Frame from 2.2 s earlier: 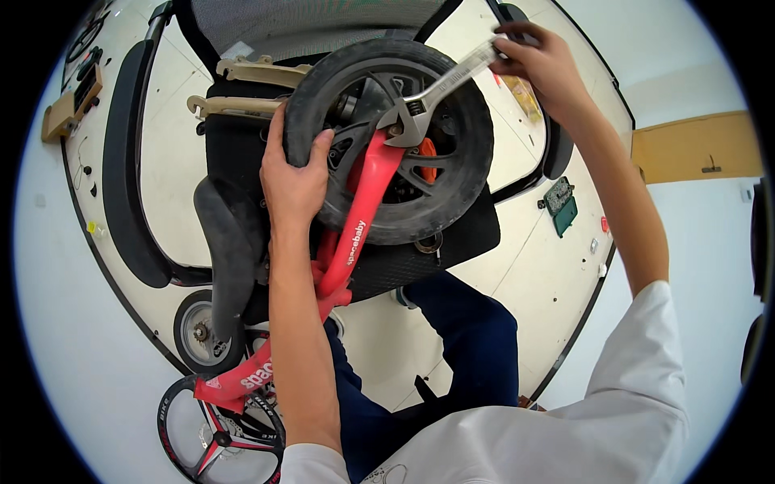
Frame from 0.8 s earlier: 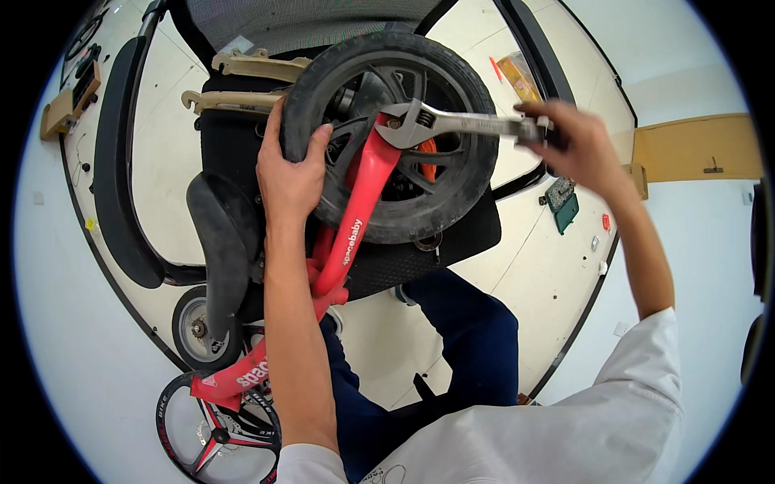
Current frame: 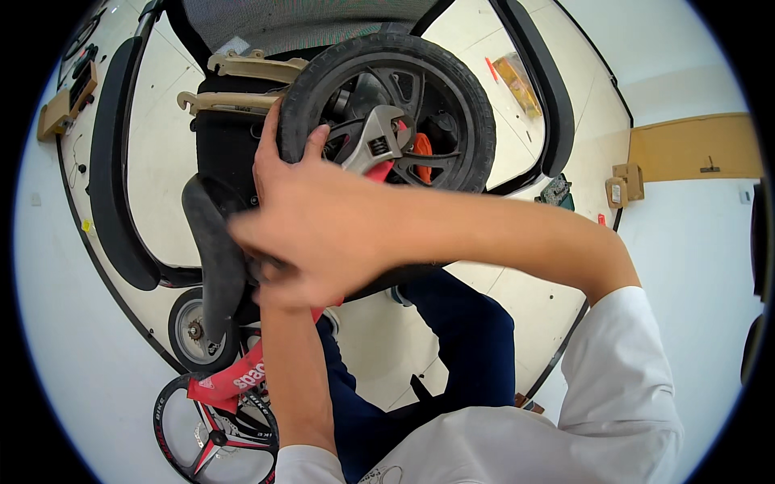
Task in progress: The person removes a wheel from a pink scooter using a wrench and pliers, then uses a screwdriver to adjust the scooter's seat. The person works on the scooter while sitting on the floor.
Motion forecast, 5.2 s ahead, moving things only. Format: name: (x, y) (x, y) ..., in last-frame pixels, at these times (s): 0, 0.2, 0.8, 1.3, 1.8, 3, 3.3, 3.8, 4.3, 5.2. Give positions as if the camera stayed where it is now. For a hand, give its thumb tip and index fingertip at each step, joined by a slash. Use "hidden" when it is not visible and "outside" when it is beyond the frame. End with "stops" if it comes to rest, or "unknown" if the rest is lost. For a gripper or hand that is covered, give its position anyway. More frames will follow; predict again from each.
silver adjustable wrench: (363, 157) (405, 181) (445, 135) (400, 85) (374, 142) (563, 125) (611, 205) (531, 344) (555, 325) (518, 275)
pink balance bike with black wheel and seat: (378, 173) (350, 234) (348, 235) (349, 237) (329, 272) (372, 259) (385, 307) (345, 360) (365, 336) (344, 353)
left hand: (330, 128)/(298, 97) (331, 126)/(291, 96) (328, 125)/(290, 96) (328, 127)/(291, 98) (327, 133)/(302, 104) (319, 160)/(260, 123) (404, 286)/(367, 267) (371, 325)/(333, 312) (391, 319)/(352, 307) (338, 355)/(341, 326)
right hand: (286, 272)/(288, 226) (398, 309)/(416, 278) (503, 163)/(464, 134) (421, 48)/(405, 34) (304, 229)/(288, 212) (496, 119)/(521, 102) (533, 198)/(581, 141) (473, 353)/(513, 313) (498, 331)/(527, 301) (451, 297)/(474, 251)

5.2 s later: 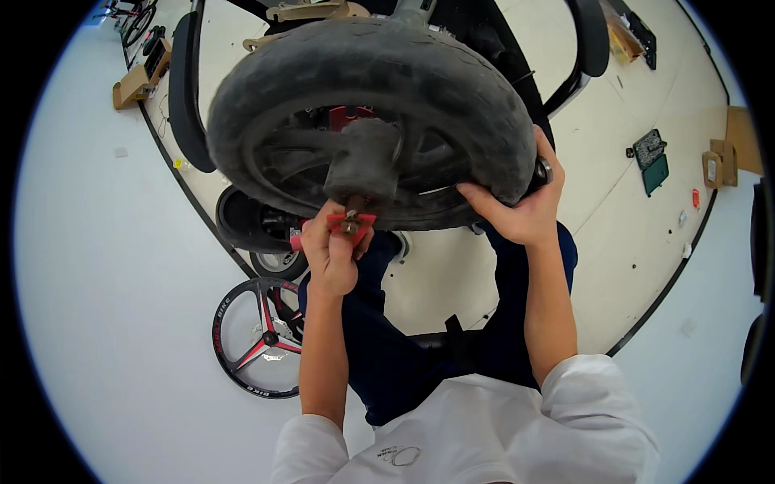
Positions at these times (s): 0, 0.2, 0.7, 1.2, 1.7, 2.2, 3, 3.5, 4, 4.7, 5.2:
silver adjustable wrench: (542, 172) (547, 182) (553, 128) (553, 45) hidden hidden (477, 200) (463, 207) (510, 171) (475, 173) (487, 150)
pink balance bike with black wheel and seat: (349, 225) (356, 223) (359, 235) (361, 223) (345, 225) (352, 215) (371, 172) (380, 159) (389, 157) (358, 168) (356, 167)
left hand: (342, 224)/(364, 210) (356, 229)/(367, 206) (389, 238)/(379, 208) (393, 221)/(388, 199) (385, 245)/(377, 207) (416, 273)/(400, 231) (336, 161)/(337, 146) (359, 146)/(345, 101) (396, 152)/(370, 105) (402, 144)/(377, 99) (403, 138)/(378, 94)
right hand: (463, 185)/(491, 140) (467, 194)/(497, 149) (481, 212)/(527, 162) (477, 127)/(457, 35) (462, 149)/(424, 83) (488, 205)/(489, 147) (434, 161)/(439, 122) (427, 158)/(439, 142) (466, 142)/(484, 136) (423, 150)/(437, 143) (423, 143)/(443, 143)

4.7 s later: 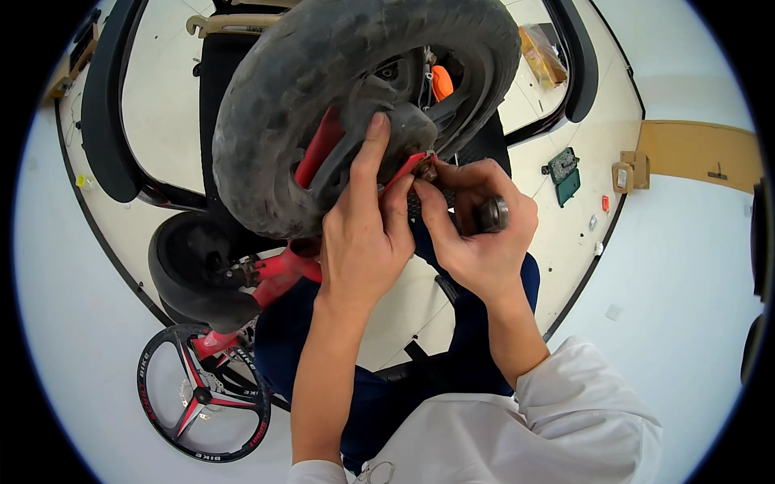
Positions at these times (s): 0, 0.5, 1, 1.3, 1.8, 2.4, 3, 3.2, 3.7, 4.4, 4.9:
silver adjustable wrench: (487, 215) (499, 192) (493, 180) (488, 155) (491, 152) (489, 158) (499, 145) (493, 151) (498, 133) (504, 157) (502, 162)
pink balance bike with black wheel and seat: (339, 206) (335, 204) (328, 196) (326, 192) (322, 187) (312, 186) (311, 186) (310, 187) (310, 185) stops
left hand: (393, 176)/(376, 118) (395, 170)/(378, 112) (398, 166)/(379, 106) (407, 154)/(409, 90) (408, 130)/(405, 80) (403, 121)/(399, 80) (400, 118)/(395, 78) (398, 117)/(397, 74) (398, 119)/(398, 76) (404, 138)/(401, 83) (406, 140)/(403, 84)
right hand: (424, 187)/(441, 179) (423, 178)/(443, 178) (420, 169)/(442, 167) (426, 144)/(441, 161) (427, 141)/(442, 138) (427, 136)/(431, 113) (429, 137)/(438, 117) (427, 141)/(434, 118) (420, 133)/(430, 116) (426, 152)/(444, 137) (430, 155)/(444, 133)

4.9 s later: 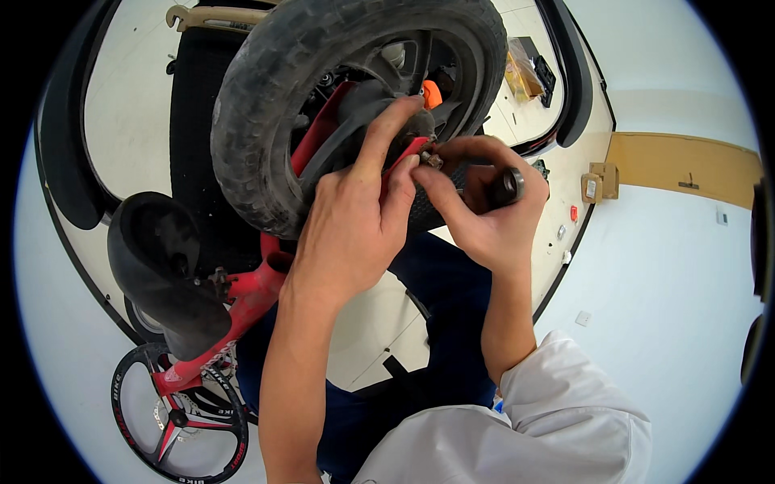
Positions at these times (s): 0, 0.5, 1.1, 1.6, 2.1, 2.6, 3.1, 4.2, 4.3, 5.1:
silver adjustable wrench: (504, 188) (490, 213) (494, 221) (500, 220) (473, 220) (497, 215) (500, 215) (482, 251) (482, 253) (506, 263)
pink balance bike with black wheel and seat: (305, 203) (306, 204) (278, 236) (370, 215) (383, 202) (371, 210) (372, 207) (350, 254) (353, 254) (349, 260)
left hand: (407, 161)/(408, 99) (410, 162)/(410, 98) (395, 177)/(409, 98) (363, 135)/(393, 80) (371, 176)/(388, 85) (386, 192)/(387, 87) (392, 198)/(389, 96) (341, 260)/(294, 183) (345, 258)/(295, 186) (343, 262)/(311, 198)
right hand: (429, 177)/(445, 154) (435, 180)/(435, 156) (432, 198)/(447, 182) (421, 194)/(440, 155) (409, 180)/(432, 146) (431, 193)/(440, 148) (426, 202)/(436, 152) (408, 246)/(414, 221) (408, 245)/(413, 222) (418, 263)/(433, 237)

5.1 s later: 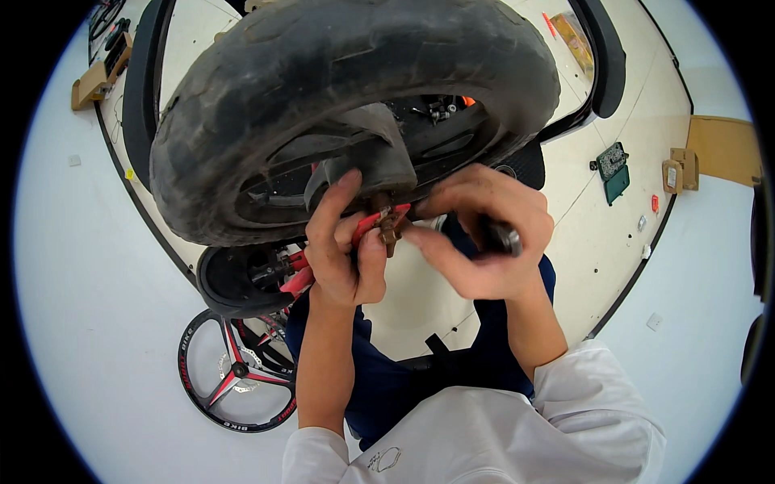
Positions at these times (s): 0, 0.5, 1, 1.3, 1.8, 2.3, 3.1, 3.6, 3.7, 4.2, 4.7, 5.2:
silver adjustable wrench: (501, 237) (466, 274) (464, 272) (460, 270) (494, 237) (470, 216) (505, 219) (531, 192) (532, 186) (514, 192) (494, 116) (489, 147)
pink balance bike with black wheel and seat: (363, 227) (373, 230) (382, 222) (386, 215) (393, 205) (365, 213) (406, 183) (401, 184) (402, 184) (397, 177) (398, 184) (390, 187)
left hand: (363, 230)/(327, 179) (363, 239)/(365, 196) (372, 237)/(372, 180) (378, 227)/(378, 176) (382, 213)/(363, 152) (392, 181)/(379, 122) (405, 133)/(410, 84) (409, 138)/(402, 80) (412, 140)/(402, 80) (413, 141)/(400, 79) (404, 151)/(402, 80) (400, 151)/(405, 77)
right hand: (414, 232)/(423, 208) (393, 249)/(412, 227) (400, 246)/(421, 233) (408, 238)/(426, 224) (421, 233)/(437, 222) (412, 193)/(409, 211) (526, 114)/(490, 153) (574, 159)/(535, 174) (567, 154)/(541, 175) (534, 204)/(533, 189) (530, 112)/(514, 93) (502, 164)/(507, 160)

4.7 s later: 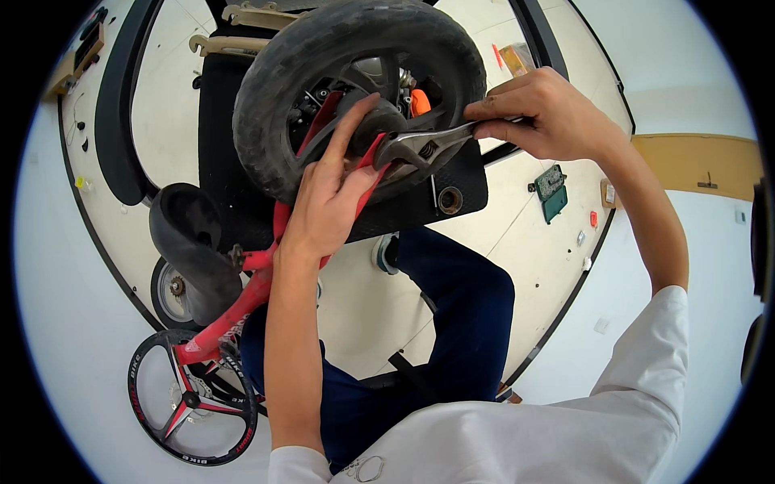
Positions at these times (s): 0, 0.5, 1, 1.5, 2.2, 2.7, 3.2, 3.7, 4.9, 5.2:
silver adjustable wrench: (451, 138) (442, 167) (395, 193) (426, 162) (413, 107) (397, 175) (420, 162) (430, 131) (442, 171) (417, 165)
pink balance bike with black wheel and seat: (358, 200) (349, 204) (350, 204) (354, 206) (343, 209) (349, 208) (345, 212) (336, 218) (300, 206) (322, 225)
left hand: (366, 168)/(368, 101) (364, 167)/(371, 98) (342, 150)/(357, 96) (342, 147)/(357, 95) (336, 154)/(352, 94) (334, 148)/(350, 92) (340, 129)/(359, 92) (361, 159)/(354, 88) (194, 102)/(224, 75) (293, 33)/(302, 51)
right hand: (483, 134)/(470, 118) (454, 182)/(457, 178) (397, 212)/(394, 212) (447, 171)/(446, 162) (449, 95)/(460, 85) (404, 191)/(404, 206) (436, 172)/(443, 179) (444, 133)/(458, 139) (452, 172)/(460, 167) (435, 169)/(444, 165)

